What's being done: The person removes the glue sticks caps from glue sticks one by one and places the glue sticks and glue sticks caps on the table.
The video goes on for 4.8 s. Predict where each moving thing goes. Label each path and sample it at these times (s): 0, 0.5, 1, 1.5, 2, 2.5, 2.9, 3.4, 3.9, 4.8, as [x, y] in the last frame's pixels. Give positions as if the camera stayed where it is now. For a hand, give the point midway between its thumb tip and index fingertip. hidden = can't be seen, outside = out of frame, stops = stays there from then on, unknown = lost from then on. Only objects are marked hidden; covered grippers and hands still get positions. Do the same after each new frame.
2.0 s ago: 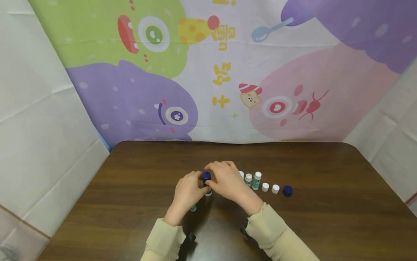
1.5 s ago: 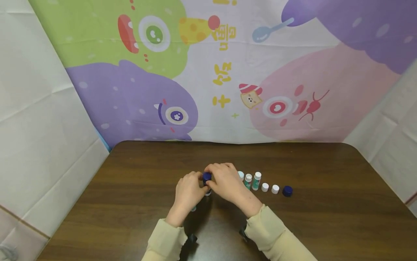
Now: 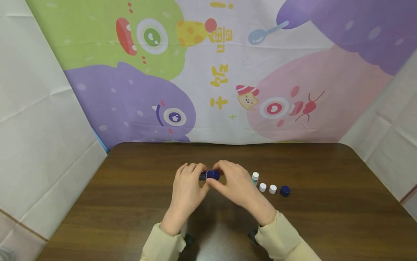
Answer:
large dark-labeled glue stick: [203, 175] [207, 177] [209, 179] [210, 180] [212, 181] [216, 182] [218, 180] [219, 177] [222, 182] [224, 187]
dark blue cap: [213, 175] [219, 175] [222, 176] [224, 177] [226, 178] [231, 177] [235, 176] [243, 174] [256, 174] [273, 183]
left hand: [206, 174] [208, 174] [211, 175] [213, 176] [215, 177] [218, 178] [220, 178] [219, 175] [221, 179] [223, 183]
right hand: [208, 174] [215, 173] [218, 176] [219, 176] [221, 176] [226, 176] [230, 174] [238, 173] [249, 171] [266, 180]

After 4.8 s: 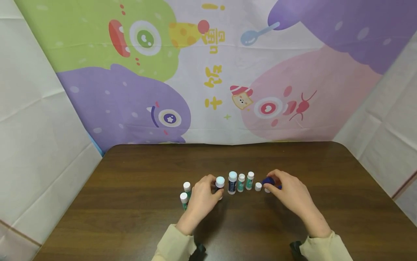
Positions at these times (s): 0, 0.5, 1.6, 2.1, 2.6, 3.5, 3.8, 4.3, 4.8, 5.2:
dark blue cap: [268, 182] [280, 183] [293, 192] [292, 195] stops
left hand: [218, 183] [216, 184] [215, 183] [216, 183] [217, 183] [217, 183] [215, 177] [208, 177] [189, 180] [183, 191]
right hand: [261, 179] [272, 180] [286, 189] [285, 192] [284, 193] [283, 192] [283, 187] [278, 177] [260, 174] [245, 175]

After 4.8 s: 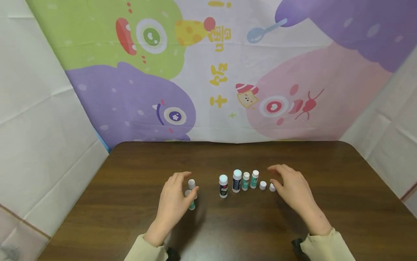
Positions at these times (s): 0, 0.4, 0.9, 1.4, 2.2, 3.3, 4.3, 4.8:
small green glue stick: [192, 204] [192, 204] [191, 202] [190, 202] [201, 199] [205, 199] [207, 197] [209, 192]
small white cap: [188, 193] [188, 193] [189, 193] [188, 194] [205, 192] [213, 194] [223, 190] [237, 186]
left hand: [193, 178] [187, 189] [191, 198] [192, 198] [201, 199] [208, 197] [207, 195] [209, 191]
right hand: [265, 173] [250, 174] [235, 175] [219, 179] [204, 186] [208, 191] [218, 187] [231, 183]

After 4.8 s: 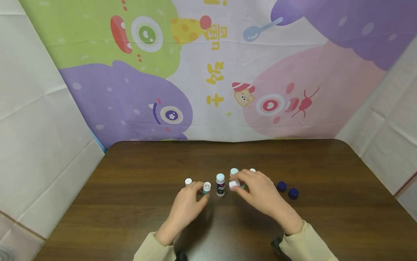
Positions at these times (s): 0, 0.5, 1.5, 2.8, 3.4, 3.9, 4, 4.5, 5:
small white cap: [234, 185] [252, 187] [258, 195] hidden hidden [259, 197] stops
left hand: [206, 190] [208, 186] [208, 188] [192, 174] [186, 183] [190, 189] stops
right hand: [228, 182] [247, 184] [253, 192] [239, 178] [221, 171] [202, 173] [200, 175] [189, 178] [189, 181]

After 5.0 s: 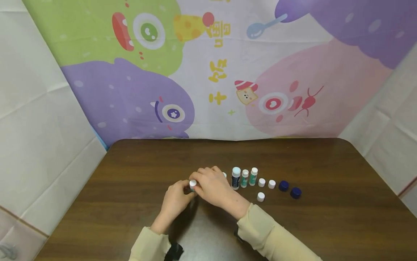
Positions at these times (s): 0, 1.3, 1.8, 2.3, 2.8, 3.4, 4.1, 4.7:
small green glue stick: [191, 189] [198, 182] [209, 178] [215, 179] [216, 181] [217, 182] [207, 172] [198, 171]
small white cap: [193, 184] [212, 180] [226, 177] [232, 178] [234, 179] [236, 180] [240, 180] [241, 186]
left hand: [195, 187] [200, 181] [211, 175] [217, 177] [219, 179] [219, 179] [206, 172] [200, 168]
right hand: [191, 180] [210, 178] [221, 175] [228, 174] [231, 176] [232, 178] [235, 178] [235, 184]

